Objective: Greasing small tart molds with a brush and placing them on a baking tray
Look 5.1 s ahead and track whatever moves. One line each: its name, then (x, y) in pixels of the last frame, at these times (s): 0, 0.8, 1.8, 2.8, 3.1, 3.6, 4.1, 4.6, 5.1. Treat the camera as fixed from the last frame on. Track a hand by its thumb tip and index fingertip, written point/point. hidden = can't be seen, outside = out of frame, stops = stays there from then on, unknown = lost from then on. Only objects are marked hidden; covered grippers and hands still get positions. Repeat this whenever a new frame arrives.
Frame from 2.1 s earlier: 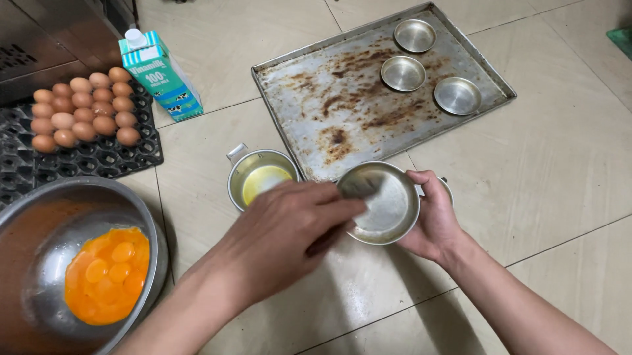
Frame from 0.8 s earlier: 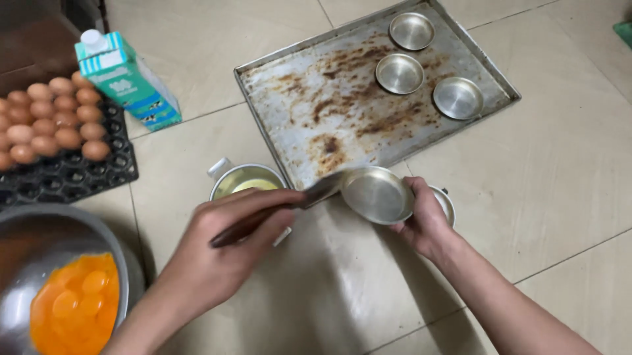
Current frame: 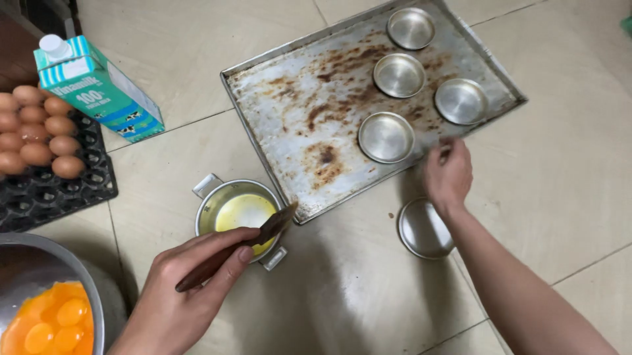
small round metal tart mold: (426, 229) (392, 231) (360, 278) (362, 289) (356, 282) (362, 282) (376, 284) (369, 287) (373, 292)
wooden-handled pastry brush: (240, 246) (237, 237) (237, 258) outside outside outside outside outside outside
left hand: (245, 258)/(253, 238) (243, 234)/(245, 230) (247, 263)/(253, 252) outside outside/(357, 352) outside/(351, 340) outside outside outside
right hand: (437, 151)/(443, 143) (419, 211)/(404, 214) (395, 231)/(349, 239) (400, 244)/(344, 257) (402, 242)/(346, 256) (407, 246)/(345, 246) (413, 237)/(360, 251) (403, 239)/(353, 264) (397, 242)/(351, 266)

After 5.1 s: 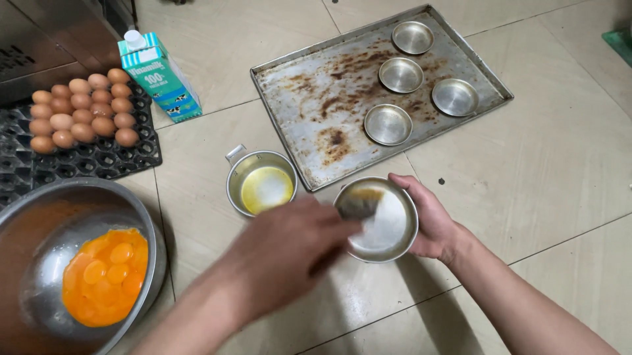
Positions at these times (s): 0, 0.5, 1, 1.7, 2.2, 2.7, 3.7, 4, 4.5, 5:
small round metal tart mold: (376, 219) (376, 222) (375, 207) (369, 211) (368, 211) (369, 210) (365, 214) (366, 214) (370, 204) (368, 205)
wooden-handled pastry brush: (345, 225) (348, 235) (249, 168) (234, 169) (234, 157) (322, 215) (345, 237) (345, 241) (345, 226) (339, 204)
left hand: (341, 256)/(364, 240) (355, 255)/(371, 240) (259, 172)/(265, 166) (245, 167)/(244, 169) (241, 162)/(245, 155) (318, 223)/(333, 206) (338, 252)/(344, 245) (335, 251)/(344, 247) (337, 248)/(349, 239) (343, 227)/(353, 221)
right hand: (396, 179)/(360, 204) (396, 179)/(362, 203) (402, 170)/(370, 184) (395, 172)/(363, 190) (395, 171)/(362, 190) (395, 169)/(356, 187) (391, 177)/(352, 196) (392, 177)/(355, 195) (403, 172)/(360, 183) (398, 174)/(355, 178)

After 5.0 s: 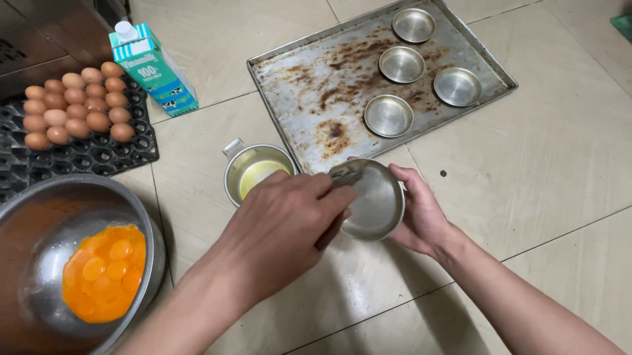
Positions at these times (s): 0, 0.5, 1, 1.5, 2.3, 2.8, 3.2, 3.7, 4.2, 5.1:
small round metal tart mold: (366, 199) (368, 196) (365, 194) (367, 196) (371, 202) (376, 211) (373, 217) (374, 208) (372, 202) (378, 195)
wooden-handled pastry brush: (336, 199) (352, 247) (334, 214) (332, 201) (370, 247) (364, 261) (345, 228) (336, 219) (349, 235) (351, 226)
left hand: (339, 224)/(350, 217) (358, 251)/(357, 255) (334, 235)/(342, 221) (329, 228)/(344, 217) (366, 259)/(386, 243) (362, 274)/(382, 260) (352, 248)/(368, 235) (332, 245)/(351, 227) (347, 250)/(366, 236) (353, 246)/(364, 231)
right hand: (397, 167)/(352, 172) (403, 165)/(357, 159) (399, 159)/(353, 168) (396, 163)/(351, 161) (403, 164)/(354, 180) (404, 169)/(352, 175) (396, 175)/(345, 183) (403, 169)/(359, 183) (405, 167)/(361, 180) (412, 158)/(359, 158)

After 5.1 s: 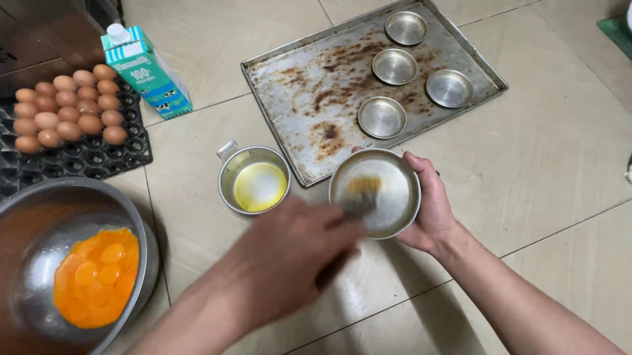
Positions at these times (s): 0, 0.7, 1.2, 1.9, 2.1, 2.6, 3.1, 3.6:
small round metal tart mold: (374, 193) (365, 206) (363, 152) (344, 53) stops
wooden-handled pastry brush: (348, 224) (364, 250) (254, 150) (241, 156) (246, 157) (261, 178) (276, 187) (294, 205)
small two-handled metal pot of melted butter: (254, 180) (254, 180) (254, 180) (254, 180) (254, 180) (254, 180) (270, 177) (284, 201)
left hand: (349, 244)/(361, 229) (350, 267)/(369, 256) (259, 164)/(271, 149) (242, 168)/(245, 153) (247, 167)/(253, 153) (265, 209)/(265, 178) (229, 194)/(225, 177) (232, 180)/(238, 186)
right hand: (408, 157)/(356, 156) (390, 166)/(346, 180) (393, 141)/(378, 151) (357, 74)/(354, 74) (349, 71)/(354, 69) (294, 201)/(292, 215) (304, 197)/(299, 210) (331, 214)/(325, 225)

